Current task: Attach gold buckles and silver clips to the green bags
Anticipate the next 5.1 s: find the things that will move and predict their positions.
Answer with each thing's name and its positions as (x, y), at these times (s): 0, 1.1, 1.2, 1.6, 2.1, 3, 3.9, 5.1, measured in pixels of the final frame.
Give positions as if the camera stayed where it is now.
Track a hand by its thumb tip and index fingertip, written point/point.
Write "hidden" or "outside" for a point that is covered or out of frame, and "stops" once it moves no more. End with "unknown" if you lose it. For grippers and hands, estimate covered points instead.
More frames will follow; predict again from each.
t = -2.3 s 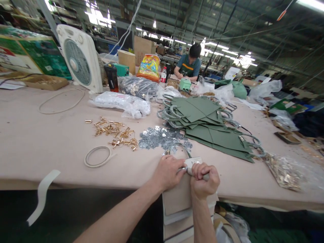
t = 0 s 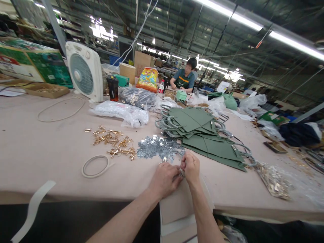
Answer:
grey cylindrical hand tool: (183, 171) (186, 172) (196, 175) (191, 180) (182, 176) (181, 171) hidden (185, 187)
left hand: (182, 178)/(182, 176) (182, 179)/(184, 176) (182, 183)/(184, 175) (183, 186)/(184, 176) (182, 185)/(182, 179) (184, 186)/(181, 177) (184, 186)/(182, 177) (164, 181)/(169, 170)
right hand: (187, 153)/(185, 162) (196, 158)/(193, 168) (207, 163)/(202, 172) (201, 173)/(195, 182) (190, 165)/(185, 175) (185, 155)/(182, 166) (190, 160)/(187, 173) (199, 176)/(192, 183)

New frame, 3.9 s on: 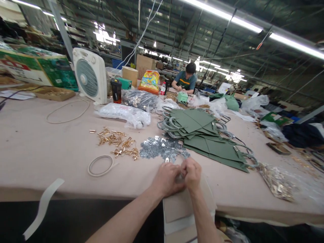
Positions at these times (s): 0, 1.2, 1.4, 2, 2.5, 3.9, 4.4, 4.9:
grey cylindrical hand tool: hidden (186, 186) (177, 186) (171, 181) (176, 178) hidden (221, 179) hidden
bag panel with beige lining: (184, 206) (184, 206) (184, 206) (184, 206) (184, 206) (184, 206) (191, 208) (186, 211)
left hand: (186, 185)/(183, 177) (166, 180)/(171, 170) (165, 180)/(170, 170) (165, 180)/(170, 171) (165, 178)/(171, 170) (165, 175)/(170, 177) (166, 173)/(170, 170) (161, 175)/(165, 166)
right hand: (191, 160)/(188, 172) (200, 174)/(193, 182) (191, 178)/(183, 186) (181, 173)/(174, 180) (187, 164)/(180, 171) (171, 168)/(168, 180) (225, 163)/(219, 169) unknown

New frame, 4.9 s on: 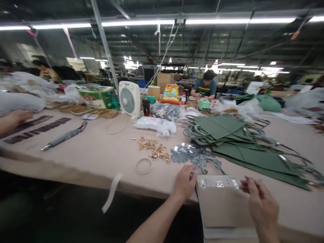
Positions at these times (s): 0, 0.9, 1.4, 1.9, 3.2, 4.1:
strip of white tape: (112, 192) (103, 201) (141, 189) hidden (221, 203) (219, 201)
left hand: (194, 176)/(197, 168) (116, 179)/(115, 179) (142, 183)/(141, 177) (198, 203)/(201, 181) (218, 201)/(221, 207) (216, 198)/(219, 205)

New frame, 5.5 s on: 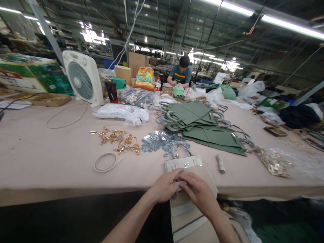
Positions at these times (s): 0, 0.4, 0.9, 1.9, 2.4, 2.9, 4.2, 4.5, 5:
strip of white tape: hidden (176, 183) (180, 188) (181, 188) (181, 187) (180, 185) hidden hidden (180, 183)
left hand: (177, 190)/(185, 171) (178, 188)/(185, 175) (181, 184)/(183, 188) (182, 185)/(185, 188) (182, 185)/(185, 188) (184, 182)/(185, 186) (182, 184)/(183, 186) (184, 185)/(185, 190) (180, 181)/(182, 185)
right hand: (182, 185)/(177, 181) (185, 184)/(179, 183) (185, 183)/(183, 186) (187, 162)/(187, 166) (186, 164)/(184, 162) (186, 159)/(184, 158) (185, 182)/(183, 185) (186, 185)/(185, 188) (192, 187)/(191, 189)

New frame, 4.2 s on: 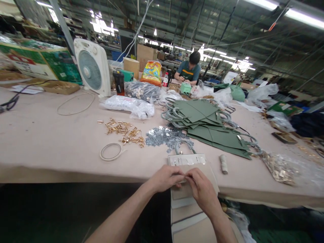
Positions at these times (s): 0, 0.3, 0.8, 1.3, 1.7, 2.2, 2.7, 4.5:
bag panel with beige lining: (192, 191) (192, 191) (192, 191) (192, 191) (192, 191) (192, 191) (192, 191) (198, 199)
left hand: (184, 179)/(185, 181) (186, 180)/(187, 185) (182, 175)/(184, 180) (184, 192)/(186, 194) (184, 192)/(185, 193) (183, 191)/(185, 193) (183, 191)/(185, 193) (147, 166)/(146, 157)
right hand: (188, 177)/(185, 180) (188, 180)/(187, 183) (194, 183)/(193, 184) (178, 161)/(177, 164) (177, 160)/(176, 164) (175, 160)/(174, 163) (174, 163)/(173, 157) (171, 192)/(192, 176)

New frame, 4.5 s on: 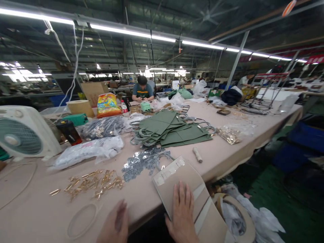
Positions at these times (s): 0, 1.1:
left hand: (131, 207)/(128, 197) (156, 187)/(155, 184)

